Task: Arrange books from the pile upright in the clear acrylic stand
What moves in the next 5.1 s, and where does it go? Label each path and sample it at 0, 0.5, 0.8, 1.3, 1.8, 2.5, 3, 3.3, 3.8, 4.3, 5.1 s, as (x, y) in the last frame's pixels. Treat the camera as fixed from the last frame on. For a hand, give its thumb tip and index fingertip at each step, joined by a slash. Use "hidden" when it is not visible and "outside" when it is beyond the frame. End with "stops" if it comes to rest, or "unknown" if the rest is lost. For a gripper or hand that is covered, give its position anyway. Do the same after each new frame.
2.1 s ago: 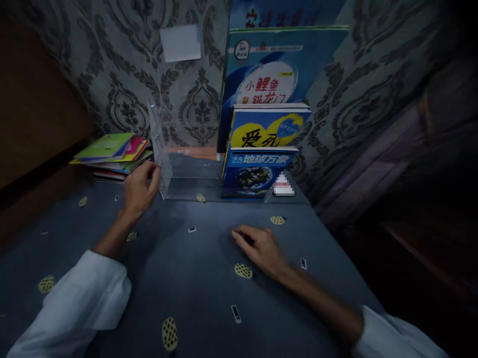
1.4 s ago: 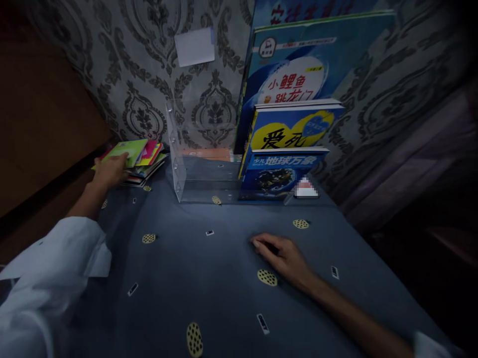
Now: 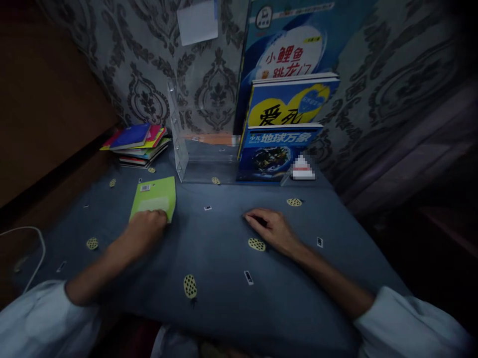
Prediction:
light green book with illustrated girl on front cover: (153, 201) (215, 243) (217, 246) (246, 249) (260, 252) (261, 235) (260, 233) stops
left hand: (160, 226)/(163, 224) (230, 292)/(244, 269) (211, 248)/(214, 220) (248, 245)/(241, 218) (190, 201)/(179, 190) (247, 234)/(242, 212) (247, 221)/(242, 209) (244, 215)/(241, 204) (246, 212)/(248, 203) (247, 209)/(254, 202) (266, 212)/(266, 206)
right hand: (246, 217)/(241, 221) (246, 217)/(240, 218) (248, 218)/(241, 219) (267, 204)/(258, 201) (283, 199)/(279, 201) (286, 199)/(282, 204) (277, 204)/(271, 205) (275, 205)/(267, 202) (276, 205)/(267, 201) (283, 200)/(274, 196) (285, 198)/(276, 192)

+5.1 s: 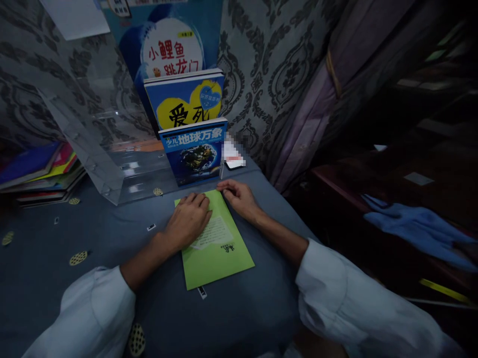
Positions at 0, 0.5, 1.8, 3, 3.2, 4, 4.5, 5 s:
left hand: (210, 211)/(210, 205) (216, 207)/(220, 197) (221, 214)/(229, 206) (227, 232)/(236, 221) (229, 232)/(236, 223) (230, 241)/(240, 233) (235, 250)/(244, 243) (240, 261)/(247, 252)
right hand: (224, 192)/(216, 187) (224, 193)/(214, 189) (232, 222)/(218, 214) (241, 247)/(225, 233) (241, 248)/(225, 233) (244, 253)/(229, 248) (250, 263)/(237, 261) (253, 268)/(244, 269)

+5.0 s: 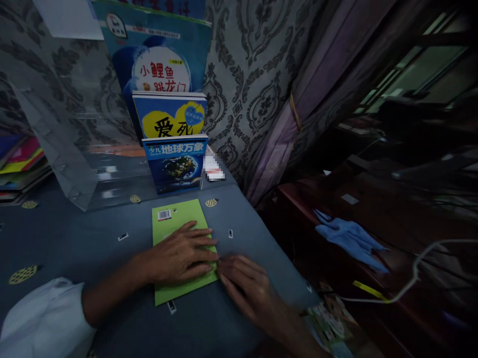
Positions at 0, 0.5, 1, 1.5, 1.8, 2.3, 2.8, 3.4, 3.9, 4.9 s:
left hand: (211, 268)/(219, 260) (215, 281)/(223, 269) (215, 298)/(221, 279) (212, 299)/(225, 279) (210, 297)/(219, 285) (201, 303)/(213, 287) (188, 306)/(199, 293) (172, 318)/(176, 306) (154, 324)/(155, 317) (153, 318)/(153, 322)
right hand: (222, 275)/(214, 276) (226, 279)/(216, 280) (226, 284)/(217, 287) (228, 276)/(219, 282) (224, 286)/(213, 285) (221, 292)/(212, 295) (215, 296)/(204, 296) (196, 313)/(187, 314) (174, 326)/(164, 327) (161, 272)/(145, 262)

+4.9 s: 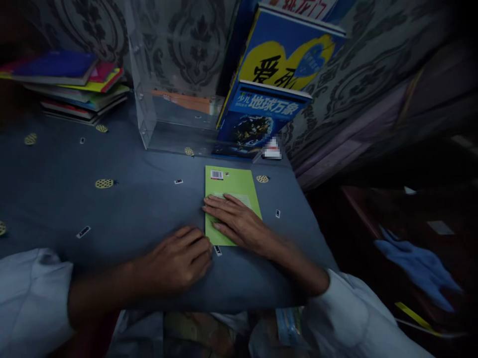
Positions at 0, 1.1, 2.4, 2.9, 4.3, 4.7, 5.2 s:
left hand: (211, 255)/(207, 258) (208, 184)/(210, 170) (227, 186)/(229, 171) (246, 190)/(245, 170) (249, 190)/(254, 178) unknown
right hand: (214, 223)/(199, 210) (219, 182)/(210, 170) (244, 188)/(239, 173) (246, 188)/(242, 171) (262, 247)/(254, 221) (266, 268)/(265, 240) (266, 268)/(259, 240)

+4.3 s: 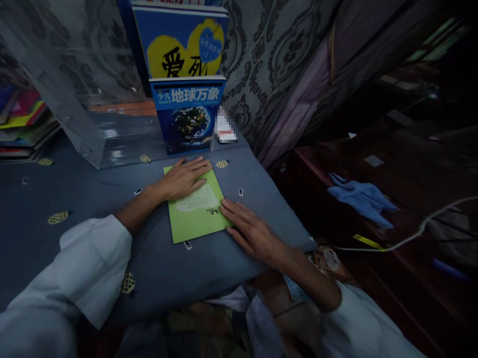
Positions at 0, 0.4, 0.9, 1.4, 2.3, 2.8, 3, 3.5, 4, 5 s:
light green book with illustrated girl on front cover: (194, 199) (194, 198) (194, 198) (194, 199) (193, 199) (195, 209) (195, 208) (202, 233) (205, 244) (197, 172)
right hand: (228, 228)/(215, 207) (235, 246)/(223, 221) (234, 246)/(221, 223) (236, 247)/(228, 218) (221, 247)/(214, 214) (228, 277)/(224, 240) (223, 257)/(214, 224) (227, 297)/(222, 254) (245, 284)/(228, 269) (218, 174)/(217, 178)

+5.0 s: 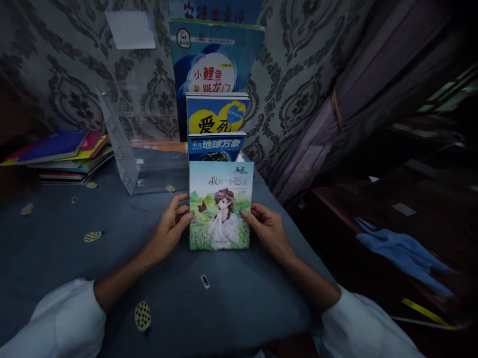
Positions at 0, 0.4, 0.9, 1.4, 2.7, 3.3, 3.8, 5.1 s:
light green book with illustrated girl on front cover: (220, 207) (219, 227) stops
left hand: (194, 211)/(194, 198) (190, 218)/(194, 216) (193, 211)/(193, 200) (194, 211)/(195, 201) (219, 210)/(221, 198) (229, 219)/(238, 210) (234, 232)/(243, 225) (239, 266)/(255, 263)
right hand: (239, 211)/(236, 213) (234, 218)/(234, 219) (206, 217)/(200, 205) (195, 217)/(194, 198) (234, 191)/(222, 184) (233, 192)/(219, 191) (232, 194)/(219, 193) (224, 205)/(218, 196)

